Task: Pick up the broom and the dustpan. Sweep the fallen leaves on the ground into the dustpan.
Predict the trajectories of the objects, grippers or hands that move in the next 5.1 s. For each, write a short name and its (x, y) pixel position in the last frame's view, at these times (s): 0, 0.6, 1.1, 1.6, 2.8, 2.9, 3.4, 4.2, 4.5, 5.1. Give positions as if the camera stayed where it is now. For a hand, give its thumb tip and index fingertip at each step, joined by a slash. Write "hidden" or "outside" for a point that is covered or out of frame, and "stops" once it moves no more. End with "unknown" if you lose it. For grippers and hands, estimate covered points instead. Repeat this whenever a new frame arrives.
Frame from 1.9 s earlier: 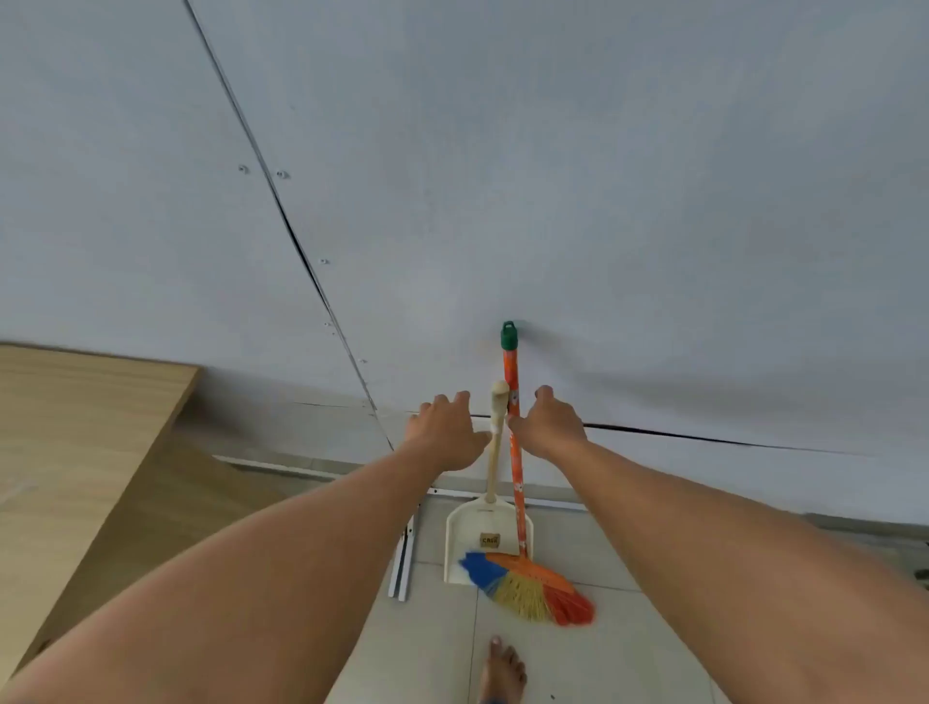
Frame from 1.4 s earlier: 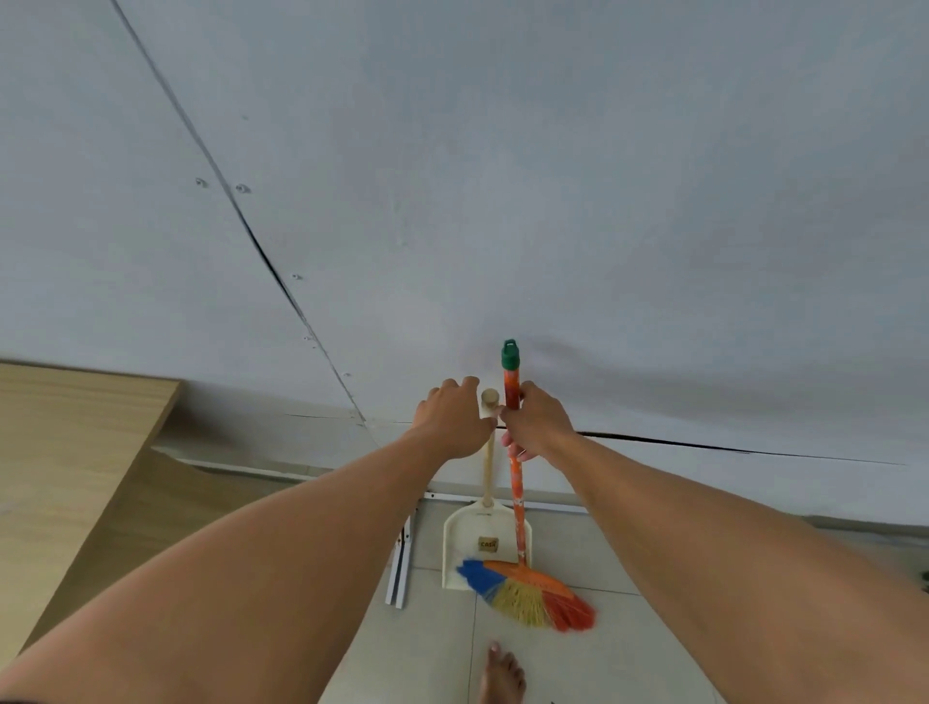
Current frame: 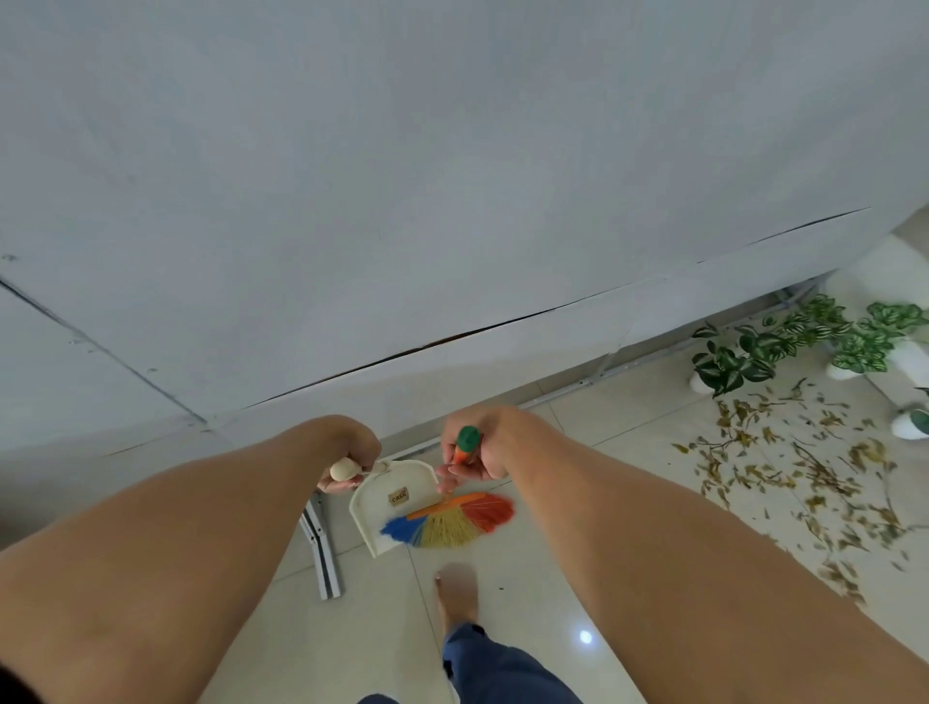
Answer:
orange broom with multicolored bristles: (449, 488) (483, 686) outside outside outside outside outside outside outside outside
cream long-handled dustpan: (392, 491) (374, 654) outside outside (898, 675) (871, 644) outside outside outside outside
left hand: (356, 472)/(353, 479) (325, 655)/(324, 663) outside outside outside (920, 695)/(919, 685) outside outside outside outside
right hand: (456, 466)/(449, 473) (522, 686)/outside outside outside outside outside outside outside outside outside

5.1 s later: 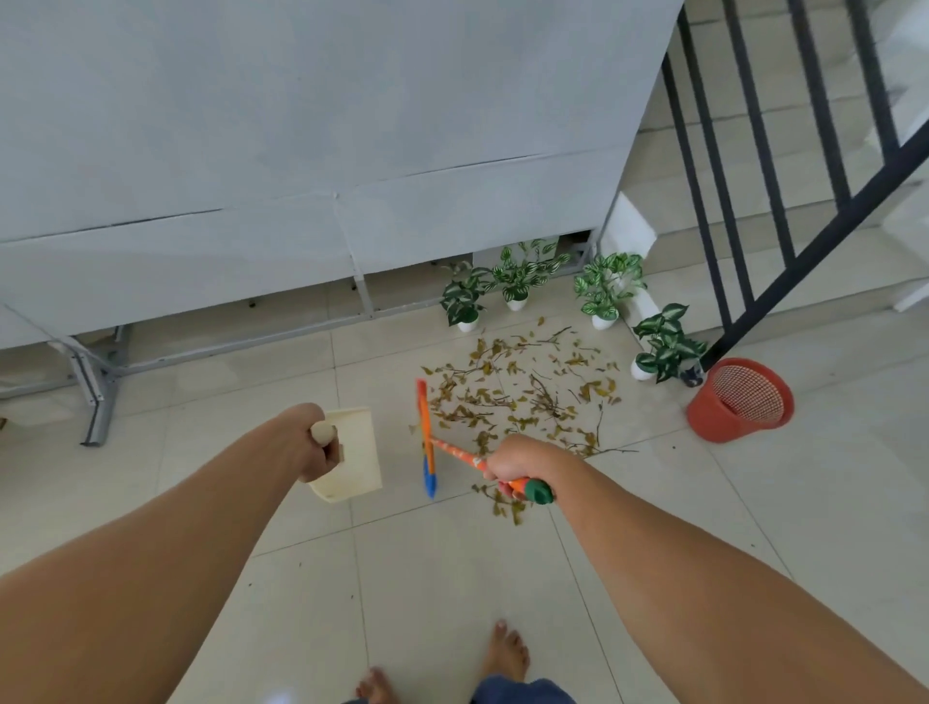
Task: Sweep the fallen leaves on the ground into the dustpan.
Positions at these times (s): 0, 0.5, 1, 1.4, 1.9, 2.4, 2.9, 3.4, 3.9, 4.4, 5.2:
orange broom with multicolored bristles: (457, 453) (429, 395) (410, 349) (340, 330) (366, 306) (411, 310) (472, 321) (504, 302) (510, 291) (520, 288) (517, 285)
cream long-handled dustpan: (347, 454) (339, 402) (300, 352) (274, 316) (284, 306) (319, 302) (376, 303) (420, 304) (427, 300) stops
pile of dry leaves and twigs: (525, 399) (525, 399) (525, 399) (525, 399) (525, 399) (525, 399) (510, 298) (524, 322) (534, 323) stops
left hand: (330, 435)/(330, 433) (323, 380)/(323, 379) unknown
right hand: (492, 475)/(501, 481) (458, 407)/(465, 412) (434, 355)/(436, 360) (368, 341)/(373, 348) (393, 313)/(394, 318) (439, 316)/(435, 322) (497, 327)/(492, 331) (529, 312)/(523, 316) (537, 301)/(531, 306) (549, 296)/(540, 299) (541, 291)/(532, 293)

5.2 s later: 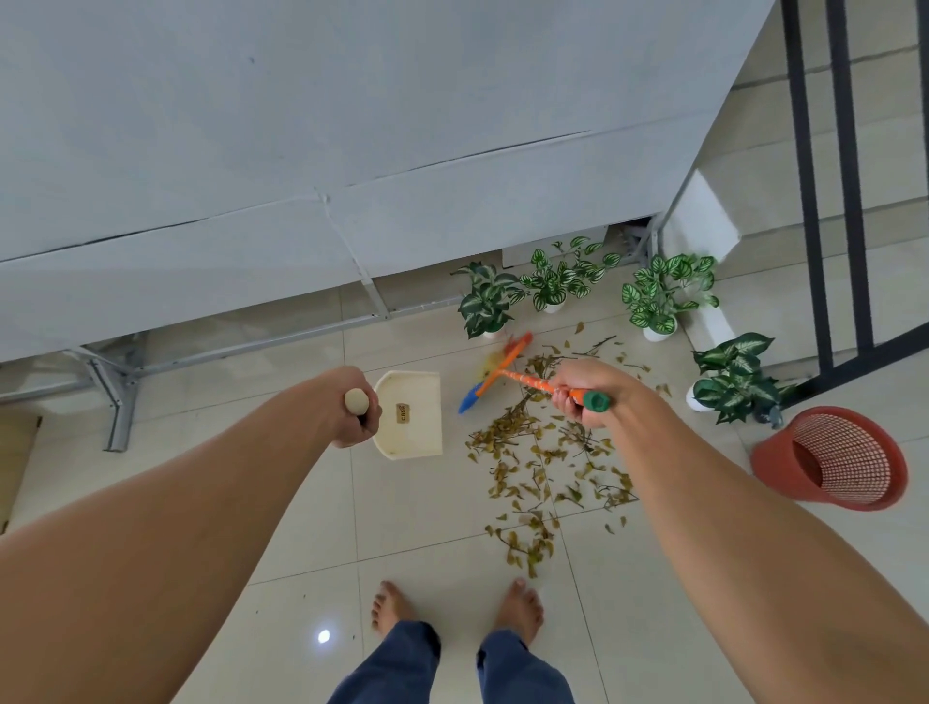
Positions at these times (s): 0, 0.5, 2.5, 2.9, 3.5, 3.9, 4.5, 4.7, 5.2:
orange broom with multicolored bristles: (524, 380) (525, 371) (611, 378) (617, 368) (632, 377) (632, 403) (528, 364) (528, 361) (559, 342)
cream long-handled dustpan: (402, 414) (408, 414) (456, 404) (458, 405) (460, 406) (466, 401) (420, 363) (397, 344) (413, 335)
pile of dry leaves and twigs: (540, 443) (543, 449) (570, 448) (571, 452) (582, 467) (574, 461) (513, 437) (499, 421) (506, 427)
left hand: (375, 403)/(376, 400) (381, 404)/(383, 402) (415, 377)/(416, 374) unknown
right hand: (557, 392)/(544, 392) (560, 389)/(551, 386) (638, 387)/(624, 386) (644, 382)/(633, 382) (655, 396)/(644, 389) (657, 429)/(648, 425) (544, 378)/(534, 369) (546, 379)/(534, 373) (567, 360)/(569, 348)

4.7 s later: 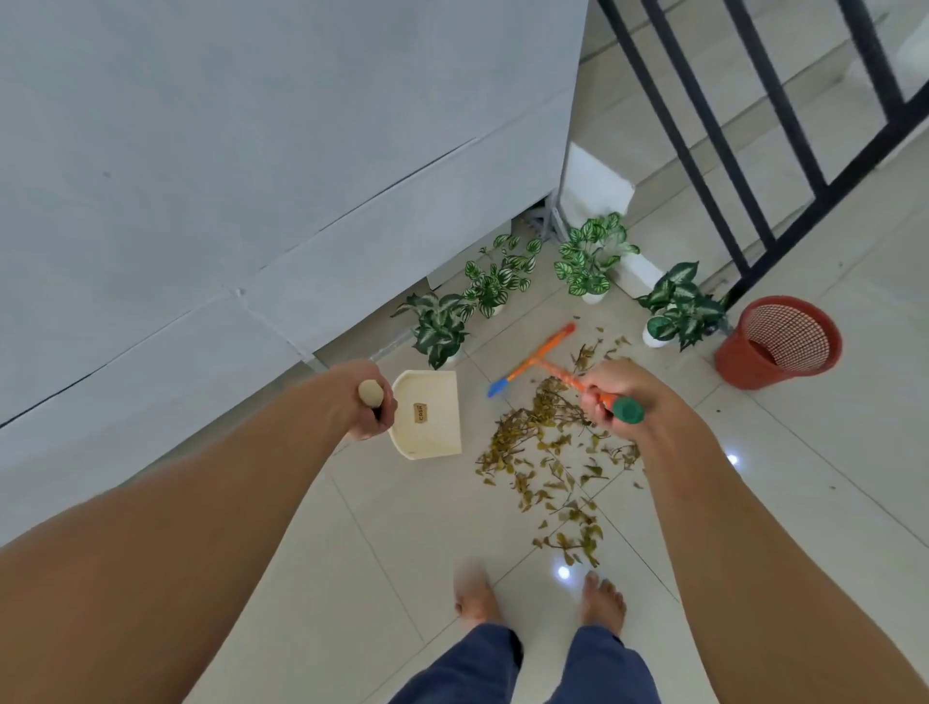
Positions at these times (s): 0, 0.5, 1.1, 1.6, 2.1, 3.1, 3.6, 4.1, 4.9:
orange broom with multicolored bristles: (557, 373) (565, 342) (565, 356) (591, 354) (592, 362) (651, 446) (721, 497) (777, 552) (799, 629)
cream long-handled dustpan: (421, 414) (429, 397) (433, 414) (430, 414) (440, 424) (463, 445) (518, 504) (582, 573) (574, 562)
pile of dry leaves and twigs: (552, 443) (548, 443) (549, 442) (558, 440) (557, 447) (576, 484) (639, 536) (693, 578) (686, 600)
right hand: (582, 383)/(571, 383) (580, 355)/(577, 344) (589, 365)/(572, 363) (610, 378)/(593, 362) (612, 385)/(599, 381) (685, 478)/(675, 477) (747, 516)/(742, 512) (813, 581)/(811, 585) (818, 699)/outside

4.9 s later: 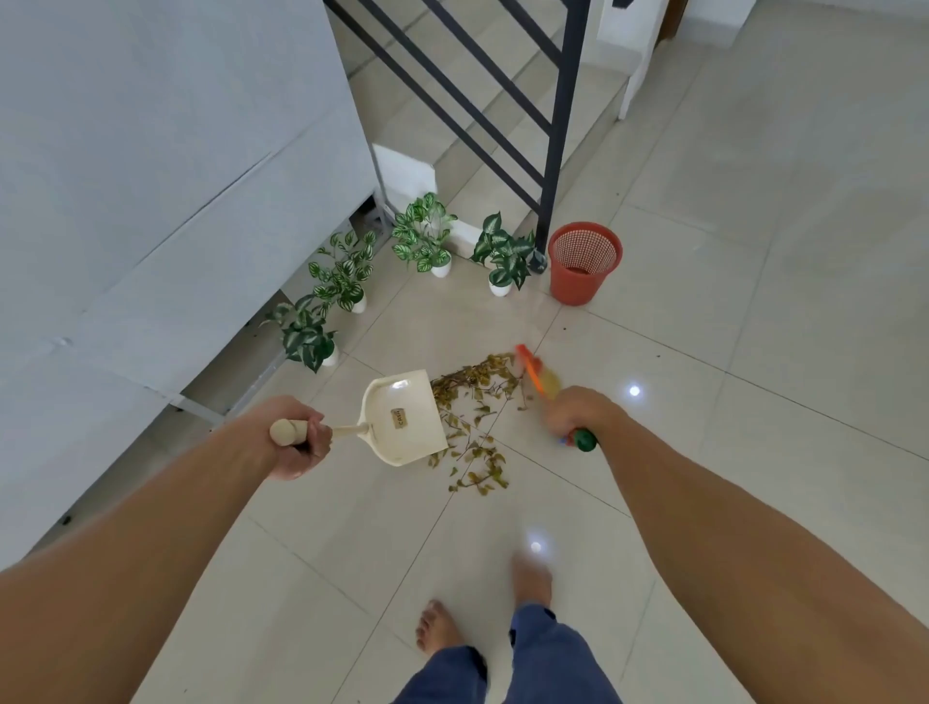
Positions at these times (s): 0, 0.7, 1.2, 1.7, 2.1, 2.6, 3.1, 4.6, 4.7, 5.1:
orange broom with multicolored bristles: (544, 392) (481, 419) (455, 358) (487, 365) (503, 393) (502, 435) (450, 504) (436, 456) (417, 450) (403, 469)
cream long-handled dustpan: (396, 418) (338, 446) (335, 434) (350, 435) (365, 436) (336, 465) (284, 507) (281, 524) (274, 526) (290, 529)
pile of dry leaves and twigs: (475, 406) (420, 423) (401, 417) (433, 398) (445, 404) (414, 439) (376, 461) (361, 463) (351, 468) (410, 418)
left hand: (321, 424)/(329, 432) (278, 450)/(284, 443) (270, 418)/(279, 434) unknown
right hand: (567, 431)/(567, 439) (516, 450)/(517, 456) (487, 383)/(493, 388) (536, 382)/(542, 392) (546, 409)/(556, 415) (538, 462)/(542, 474) (477, 519)/(473, 523) (480, 496)/(478, 504) (470, 485)/(473, 495) (464, 455)/(465, 457)

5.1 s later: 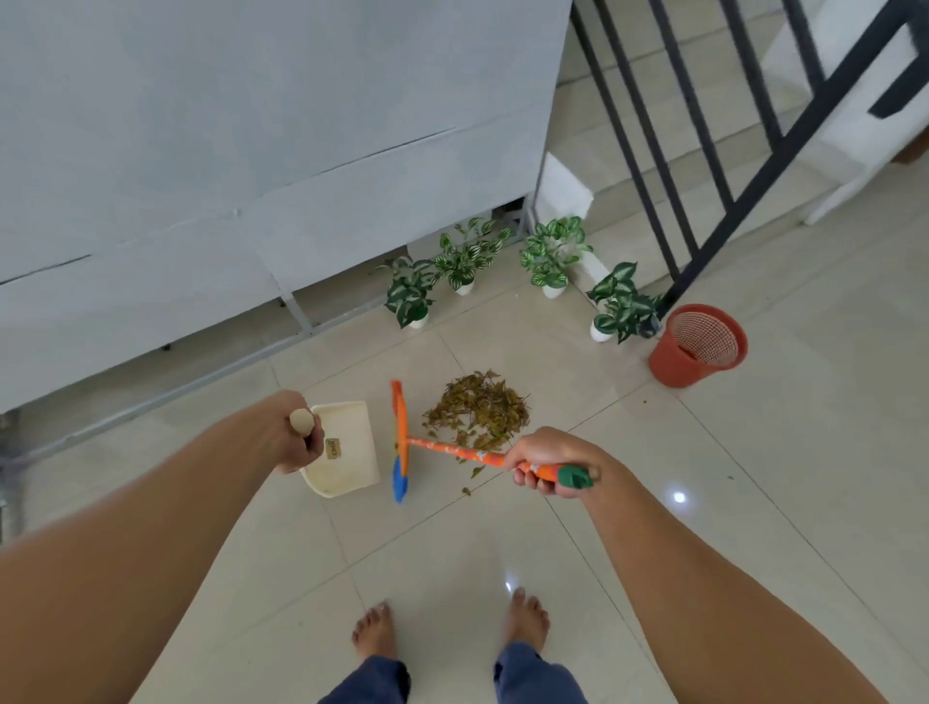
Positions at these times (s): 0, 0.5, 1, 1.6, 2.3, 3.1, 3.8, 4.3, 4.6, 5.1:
orange broom with multicolored bristles: (451, 451) (529, 438) (572, 425) (473, 413) (465, 376) (472, 360) (530, 354) (569, 345) (527, 335) (540, 345)
cream long-handled dustpan: (335, 449) (402, 456) (442, 426) (367, 434) (346, 375) (371, 375) hidden hidden hidden hidden
pile of dry leaves and twigs: (479, 411) (527, 398) (559, 390) (518, 380) (483, 360) (492, 345) (532, 368) (563, 370) (547, 381) (543, 373)
left hand: (306, 450)/(323, 449) (365, 416)/(361, 412) (395, 409)/(396, 399) (326, 414)/(325, 407) (311, 356)/(309, 353) (332, 354)/(330, 347) unknown
right hand: (511, 468)/(510, 471) (605, 455)/(592, 456) (629, 450)/(628, 455) (518, 441)/(508, 444) (492, 399)/(475, 391) (513, 379)/(499, 377) (566, 376)/(557, 373) (600, 365)/(590, 360) (552, 353)/(536, 351) (564, 366)/(550, 361)

